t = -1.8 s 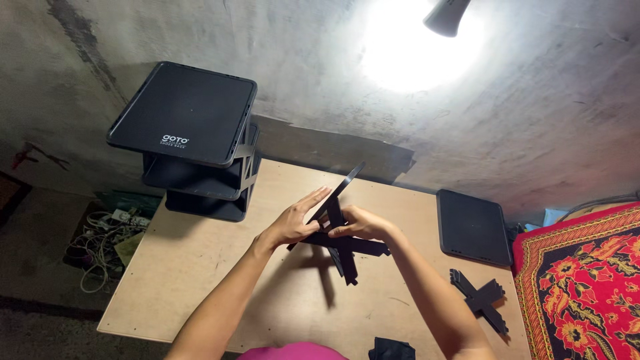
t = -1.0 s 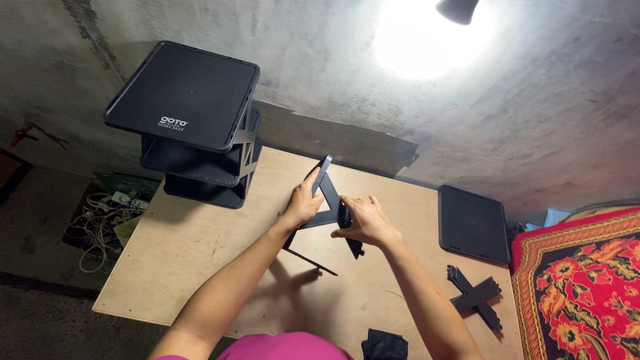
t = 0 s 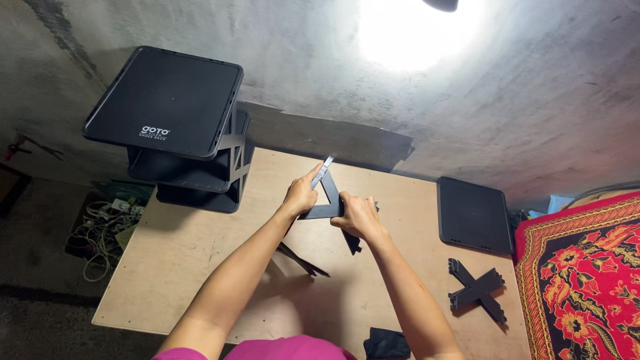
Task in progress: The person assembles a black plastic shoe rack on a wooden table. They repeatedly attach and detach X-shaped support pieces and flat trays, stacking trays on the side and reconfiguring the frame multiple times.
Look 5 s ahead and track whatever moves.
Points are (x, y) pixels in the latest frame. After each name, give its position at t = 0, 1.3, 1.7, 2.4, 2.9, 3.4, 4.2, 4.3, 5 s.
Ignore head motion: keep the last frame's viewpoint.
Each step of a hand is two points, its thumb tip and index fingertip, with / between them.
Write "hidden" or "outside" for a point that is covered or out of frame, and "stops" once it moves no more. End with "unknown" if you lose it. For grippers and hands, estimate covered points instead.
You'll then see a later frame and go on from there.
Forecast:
black X-shaped support: (341, 210) (367, 222) (414, 252) (478, 289) (481, 291) (478, 297) stops
black X-shaped support: (302, 262) (306, 267) (306, 267) (306, 267) (306, 267) (306, 267) (309, 255) (316, 248) (340, 249)
plain black plastic tray: (308, 198) (306, 203) (300, 208) (300, 208) (300, 208) (300, 208) (313, 196) (315, 194) (309, 221)
left hand: (308, 193)/(321, 160) (336, 191)/(331, 165) (382, 255)/(391, 241) (459, 304)/(456, 288) (459, 295)/(450, 270) (379, 246)/(369, 222) (287, 205)/(279, 194) (287, 206)/(286, 194) (315, 225)/(318, 190)
right hand: (336, 222)/(343, 206) (353, 230)/(364, 209) (400, 256)/(412, 232) (486, 311)/(492, 295) (483, 301)/(492, 285) (388, 267)/(390, 245) (304, 249)/(307, 249) (312, 244)/(318, 241) (332, 239)/(326, 218)

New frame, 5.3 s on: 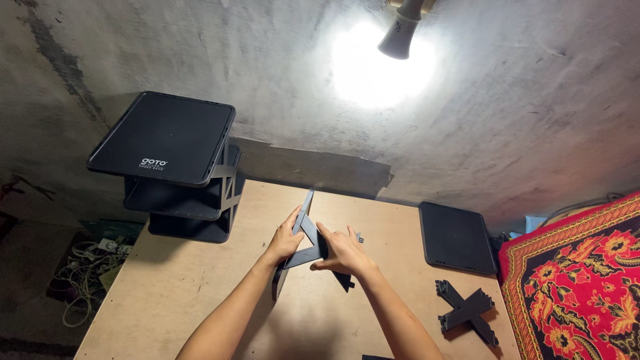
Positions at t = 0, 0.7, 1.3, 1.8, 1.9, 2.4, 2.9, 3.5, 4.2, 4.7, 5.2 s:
black X-shaped support: (324, 251) (328, 254) (328, 253) (336, 255) (332, 257) (354, 259) (454, 297) (471, 304) stops
plain black plastic tray: (292, 240) (299, 235) (300, 231) (299, 236) (298, 236) (308, 228) (405, 249) (431, 242) (464, 228) (454, 228) (467, 236)
left hand: (299, 234)/(299, 206) (302, 236)/(309, 203) (301, 232)/(309, 198) (299, 236)/(313, 203) (298, 238)/(309, 206) (306, 235)/(313, 196) (389, 247)/(389, 207) (416, 241)/(396, 209) (437, 235)/(424, 228) (432, 246)/(414, 236) (423, 257)/(410, 237)
right hand: (316, 270)/(320, 223) (327, 262)/(326, 230) (323, 260)/(323, 224) (326, 266)/(324, 229) (324, 268)/(326, 228) (346, 270)/(354, 230) (442, 303)/(462, 274) (466, 275)/(459, 265) (487, 256)/(483, 249) (475, 251)/(477, 246) (457, 259)/(463, 249)

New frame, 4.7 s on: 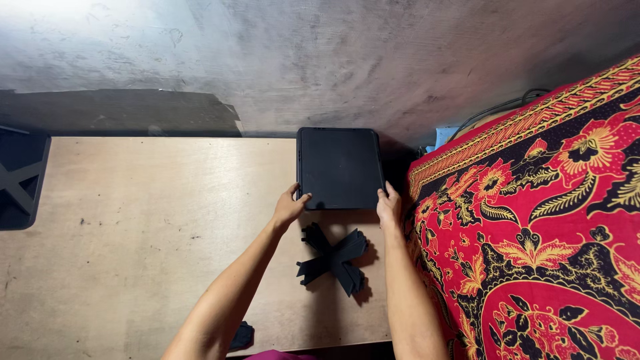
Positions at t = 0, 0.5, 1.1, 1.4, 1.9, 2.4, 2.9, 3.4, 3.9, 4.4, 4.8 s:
plain black plastic tray: (340, 168) (329, 187) stops
black shoe rack frame: (18, 180) (18, 180) (18, 180) (18, 180) (49, 170) (67, 173) (102, 180) (112, 196) (146, 195) (150, 196) (150, 199)
black tray with GOTO logo: outside outside outside outside outside outside (87, 171) (37, 233) (122, 230) (139, 229) (136, 231)
left hand: (309, 195)/(296, 182) (275, 219)/(263, 194) outside outside outside outside outside outside (78, 263)/(81, 245) (91, 231)/(99, 198) (93, 229)/(105, 206)
right hand: (379, 189)/(387, 180) (326, 214)/(337, 199) (6, 229)/(18, 198) outside outside (56, 179)/(55, 176) (123, 237)/(107, 231) (136, 232)/(160, 210) (110, 283)/(130, 232) (124, 268)/(143, 234) (133, 271)/(139, 249)

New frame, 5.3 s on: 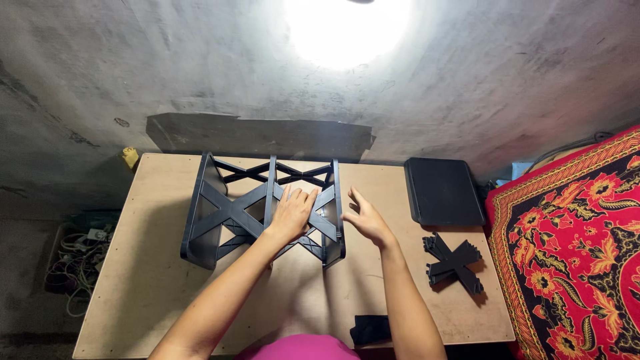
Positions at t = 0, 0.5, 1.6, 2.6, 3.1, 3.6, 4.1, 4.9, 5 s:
black shoe rack frame: (268, 210) (267, 212) (267, 213) (271, 211) (280, 199) stops
left hand: (303, 222)/(315, 189) (307, 210)/(316, 196) (305, 221)/(317, 195) (284, 188)/(270, 172) (287, 219)/(277, 198) (295, 242)/(278, 220) (304, 214)/(292, 185) (321, 189)/(330, 172) (321, 189)/(331, 171)
right hand: (342, 218)/(353, 187) (336, 202)/(332, 191) (325, 210)/(340, 185) (339, 186)/(340, 181) (347, 218)/(350, 208) (341, 236)/(344, 235) (336, 212)/(362, 186) (353, 221)/(354, 194) (349, 222)/(353, 193)

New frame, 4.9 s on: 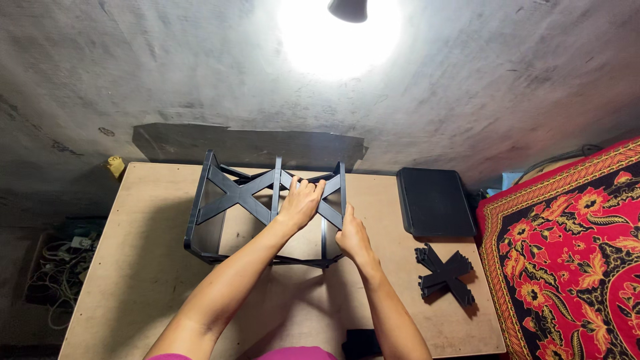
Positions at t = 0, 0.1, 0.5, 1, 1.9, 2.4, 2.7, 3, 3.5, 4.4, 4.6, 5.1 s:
black shoe rack frame: (273, 210) (273, 209) (271, 208) (271, 211) (268, 209) (266, 212) (266, 212) (267, 213) (262, 203) stops
black tray with GOTO logo: (335, 214) (335, 214) (336, 214) (340, 218) (344, 220) (335, 223) (337, 224) (337, 223) (334, 210) (327, 202) (328, 200) (324, 203)
left hand: (313, 196)/(322, 179) (313, 196)/(323, 178) (312, 208)/(320, 177) (313, 196)/(321, 181) (307, 198)/(319, 185) (307, 222)/(318, 180) (302, 195)/(296, 157) (291, 174)/(279, 176) (275, 190)/(266, 184) (275, 231)/(249, 209) (281, 217)/(258, 191) (304, 197)/(310, 161)
right hand: (345, 229)/(346, 201) (341, 229)/(346, 200) (335, 201)/(347, 183) (339, 193)/(338, 185) (344, 196)/(345, 186) (337, 195)/(343, 174) (341, 175)/(350, 171) (339, 179)/(338, 184) (340, 192)/(344, 178) (322, 227)/(337, 209) (322, 214)/(344, 192) (314, 203)/(334, 178)

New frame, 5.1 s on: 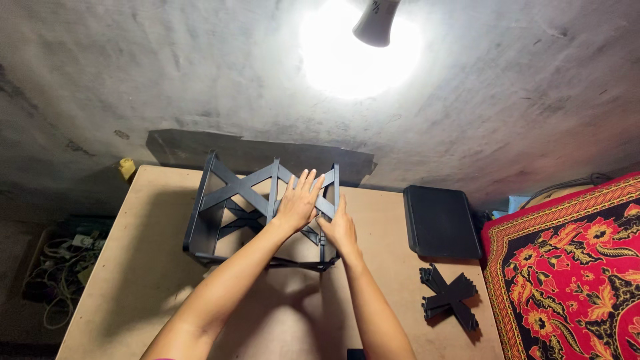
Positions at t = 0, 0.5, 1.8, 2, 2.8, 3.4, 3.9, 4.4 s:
black shoe rack frame: (270, 212) (266, 211) (264, 213) (262, 217) (252, 215) stops
black tray with GOTO logo: (331, 217) (336, 218) (335, 224) (331, 227) (363, 228) (379, 223) (417, 231) (429, 221)
left hand: (312, 209)/(321, 175) (305, 201)/(315, 176) (305, 210)/(317, 181) (303, 198)/(315, 175) (340, 215)/(334, 188) (365, 208)/(366, 217) (402, 226)/(400, 228) (404, 225)/(394, 215)
right hand: (321, 216)/(343, 192) (338, 225)/(341, 212) (331, 191)/(332, 176) (335, 191)/(337, 178) (375, 221)/(382, 209) (369, 272)/(385, 253) (440, 268)/(435, 264) (463, 241)/(462, 236)

